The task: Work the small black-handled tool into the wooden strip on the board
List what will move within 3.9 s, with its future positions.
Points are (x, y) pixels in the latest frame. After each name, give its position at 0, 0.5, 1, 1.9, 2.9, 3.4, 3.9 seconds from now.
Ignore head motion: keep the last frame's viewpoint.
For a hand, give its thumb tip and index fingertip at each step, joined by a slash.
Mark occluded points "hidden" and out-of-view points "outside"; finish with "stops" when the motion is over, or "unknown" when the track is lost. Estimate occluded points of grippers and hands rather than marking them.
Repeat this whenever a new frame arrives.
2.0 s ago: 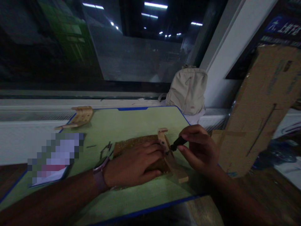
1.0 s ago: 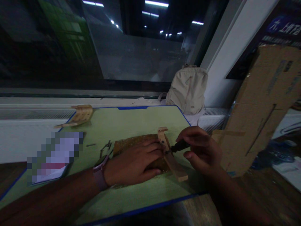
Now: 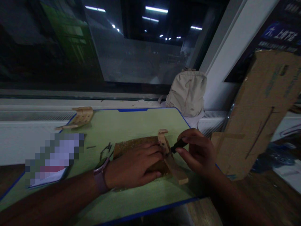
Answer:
right hand: (176, 149)/(183, 140) (177, 146)/(187, 138) (176, 145)/(181, 138) (183, 149)/(178, 139) (192, 153)/(177, 135) (180, 151)/(182, 138) (180, 154)/(179, 138)

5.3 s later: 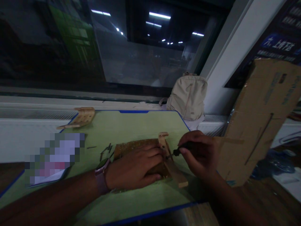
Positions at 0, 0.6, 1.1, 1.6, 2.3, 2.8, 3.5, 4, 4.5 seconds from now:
right hand: (179, 148)/(188, 143) (180, 149)/(183, 141) (183, 158)/(176, 143) (179, 156)/(184, 149) (188, 157)/(178, 142) (178, 152)/(187, 147) (187, 160)/(175, 145) (177, 160)/(183, 149) (179, 146)/(183, 138)

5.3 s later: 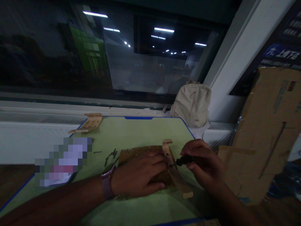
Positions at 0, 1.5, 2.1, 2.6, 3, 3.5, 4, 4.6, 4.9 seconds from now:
right hand: (188, 166)/(187, 155) (182, 165)/(186, 158) (187, 166)/(186, 156) (182, 164)/(184, 155) (182, 163)/(190, 158) (182, 163)/(189, 157) (182, 166)/(188, 156) (185, 168)/(182, 155) (186, 160)/(185, 147)

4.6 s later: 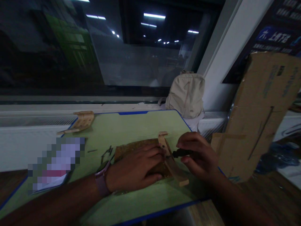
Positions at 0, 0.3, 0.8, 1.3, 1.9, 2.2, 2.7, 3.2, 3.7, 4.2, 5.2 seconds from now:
right hand: (180, 158)/(176, 146) (181, 150)/(180, 137) (182, 151)/(175, 138) (186, 155)/(174, 143) (186, 154)/(173, 143) (179, 152)/(180, 141) (179, 154)/(184, 138) (181, 151)/(178, 139) (182, 151)/(174, 141) (182, 150)/(177, 142) (183, 149)/(182, 141)

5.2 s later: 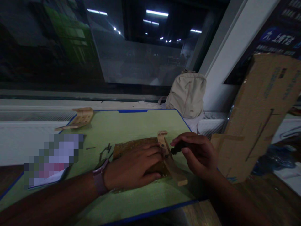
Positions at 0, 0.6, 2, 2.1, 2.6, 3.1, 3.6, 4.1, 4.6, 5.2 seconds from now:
right hand: (182, 149)/(182, 140) (184, 147)/(178, 135) (185, 155)/(175, 139) (185, 151)/(174, 138) (185, 152)/(175, 141) (186, 153)/(180, 143) (181, 158)/(180, 147) (186, 155)/(180, 142) (185, 159)/(178, 144) (182, 154)/(173, 141)

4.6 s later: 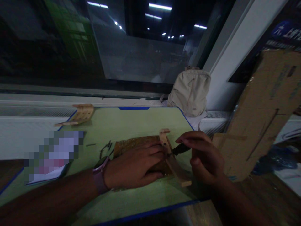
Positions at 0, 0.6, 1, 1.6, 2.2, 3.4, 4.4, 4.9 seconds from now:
right hand: (189, 159)/(183, 144) (186, 154)/(177, 140) (186, 154)/(185, 141) (186, 151)/(182, 139) (185, 148)/(187, 139) (180, 149)/(192, 144) (180, 149)/(189, 144) (180, 152)/(192, 145)

